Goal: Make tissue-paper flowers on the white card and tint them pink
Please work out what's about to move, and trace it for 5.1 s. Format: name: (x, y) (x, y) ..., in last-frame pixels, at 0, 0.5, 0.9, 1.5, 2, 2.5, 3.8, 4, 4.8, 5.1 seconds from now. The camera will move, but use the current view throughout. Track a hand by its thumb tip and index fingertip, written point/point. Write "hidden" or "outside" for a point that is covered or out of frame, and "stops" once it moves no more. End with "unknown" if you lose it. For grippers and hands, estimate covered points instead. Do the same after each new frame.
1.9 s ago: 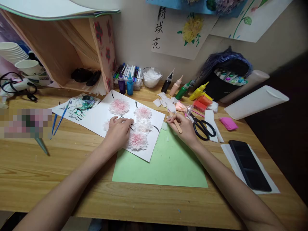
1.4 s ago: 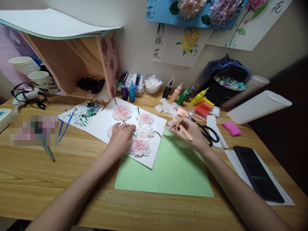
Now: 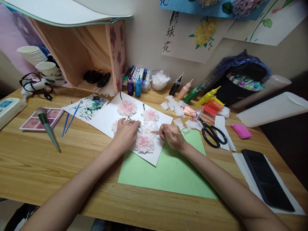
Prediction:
wooden craft stick: (163, 133) (166, 138) (167, 136) (170, 137) (186, 125) (194, 121) (170, 141) (171, 133) (168, 136) (175, 139)
right hand: (163, 125)/(165, 140) (166, 133)/(165, 146) (167, 127)/(166, 143) (172, 129)/(169, 145) (179, 127)/(182, 124) (188, 119)/(189, 120) (166, 138)/(166, 148) (169, 124)/(167, 139) (164, 128)/(164, 142) (174, 128)/(170, 145)

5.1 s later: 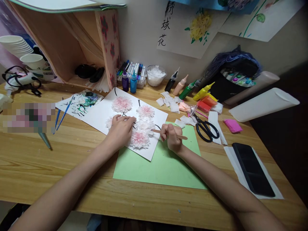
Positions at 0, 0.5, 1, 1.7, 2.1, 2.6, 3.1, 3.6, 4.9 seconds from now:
wooden craft stick: (169, 134) (164, 134) (167, 127) (161, 124) (176, 134) (188, 125) (160, 126) (169, 134) (162, 130)
right hand: (168, 124)/(165, 140) (161, 126)/(159, 140) (168, 115)/(163, 132) (161, 112)/(159, 128) (170, 127)/(169, 137) (183, 122)/(184, 123) (153, 128)/(155, 128) (167, 128)/(163, 140) (158, 121)/(158, 135)

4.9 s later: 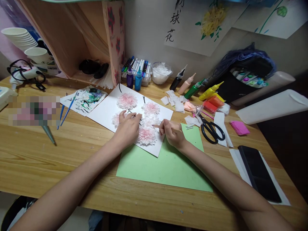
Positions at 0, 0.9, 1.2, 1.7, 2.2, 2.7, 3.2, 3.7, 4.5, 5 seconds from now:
white card with tissue flowers: (134, 119) (134, 119) (134, 119) (135, 119) (133, 122) (135, 119) (151, 101) (161, 117) (132, 127) (134, 126)
wooden craft stick: (167, 129) (169, 122) (169, 130) (183, 130) (180, 130) (192, 130) (227, 101) (219, 101) (199, 132) (201, 129)
left hand: (134, 122)/(142, 118) (135, 122)/(142, 117) (134, 122)/(141, 117) (100, 99)/(103, 97) (98, 103)/(96, 102) (97, 101)/(95, 105) (99, 102)/(99, 102) (112, 118)/(112, 117) (98, 121)/(106, 122) (102, 119)/(107, 120)
right hand: (164, 120)/(163, 134) (169, 113)/(166, 130) (166, 124)/(165, 138) (177, 127)/(176, 125) (173, 127)/(174, 128) (184, 124)/(186, 123) (214, 99)/(216, 101) (205, 104)/(210, 102) (196, 128)/(194, 123) (204, 127)/(197, 120)

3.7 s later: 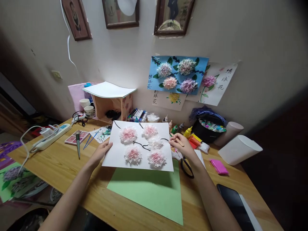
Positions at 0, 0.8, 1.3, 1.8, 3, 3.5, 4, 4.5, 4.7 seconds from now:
white card with tissue flowers: (140, 146) (126, 151) (129, 152) (134, 152) (133, 155) stops
wooden craft stick: (177, 140) (176, 164) (177, 161) (175, 162) hidden (170, 165) stops
pink blush palette: (77, 137) (77, 137) (77, 137) (77, 137) (80, 138) (88, 133) (129, 126) (147, 125) (146, 126)
green-handled makeup brush: (78, 145) (78, 145) (78, 145) (78, 145) (82, 139) (102, 123) (138, 117) (153, 116) (150, 116)
left hand: (116, 143)/(117, 144) (109, 145)/(113, 147) (112, 145)/(114, 147) (114, 146)/(116, 145) (81, 146)/(75, 138) (86, 136)/(87, 131) (123, 134)/(127, 123) (136, 134)/(142, 128) (137, 132)/(142, 126)
right hand: (169, 141)/(174, 140) (173, 160)/(173, 156) (177, 159)/(174, 153) (171, 161)/(170, 159) (82, 147)/(79, 143) (97, 132)/(102, 129) (128, 124)/(134, 123) (155, 120)/(155, 127) (155, 120)/(153, 127)

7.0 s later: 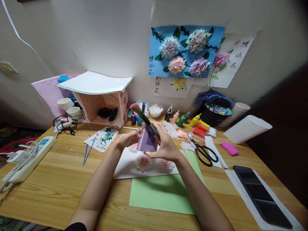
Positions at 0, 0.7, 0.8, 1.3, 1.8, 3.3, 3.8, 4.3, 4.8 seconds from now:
pink blush palette: (147, 139) (150, 130) (151, 125) (153, 123) (126, 118) (150, 129) (150, 131) stops
green-handled makeup brush: (146, 121) (170, 112) (180, 106) (186, 108) (179, 107) (187, 137) (194, 130) (184, 136) (195, 127)
right hand: (146, 152)/(147, 123) (153, 142)/(167, 112) (163, 137)/(179, 109) (163, 132)/(192, 114) (179, 122)/(172, 115) (182, 127)/(178, 138) (200, 118)/(185, 129) (181, 126)/(173, 137) (205, 113)/(191, 126)

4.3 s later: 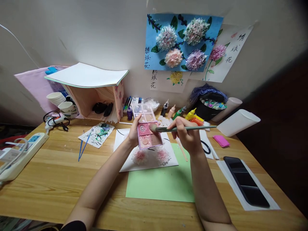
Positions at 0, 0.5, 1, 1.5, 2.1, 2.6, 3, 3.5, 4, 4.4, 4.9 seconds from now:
pink blush palette: (146, 126) (146, 126) (147, 126) (147, 127) (140, 124) (139, 123) (138, 123) (136, 122) stops
green-handled makeup brush: (179, 129) (190, 120) (174, 120) (176, 122) (181, 131) (173, 130) (168, 131) (168, 134) (172, 130) (173, 132) (168, 135)
left hand: (142, 114)/(157, 117) (141, 115)/(155, 117) (142, 115)/(156, 118) (143, 117)/(156, 122) (137, 114)/(147, 119) (135, 113)/(146, 117) (134, 112)/(145, 115) (133, 112)/(145, 116) (132, 111)/(144, 115) stops
right hand: (176, 119)/(168, 130) (200, 106)/(186, 119) (176, 109)/(173, 120) (172, 115)/(171, 125) (182, 120)/(178, 129) (170, 125)/(169, 132) (166, 130)/(167, 132) (168, 134)/(166, 134) (172, 129)/(171, 130) (173, 127)/(172, 129) (170, 132)/(168, 133)

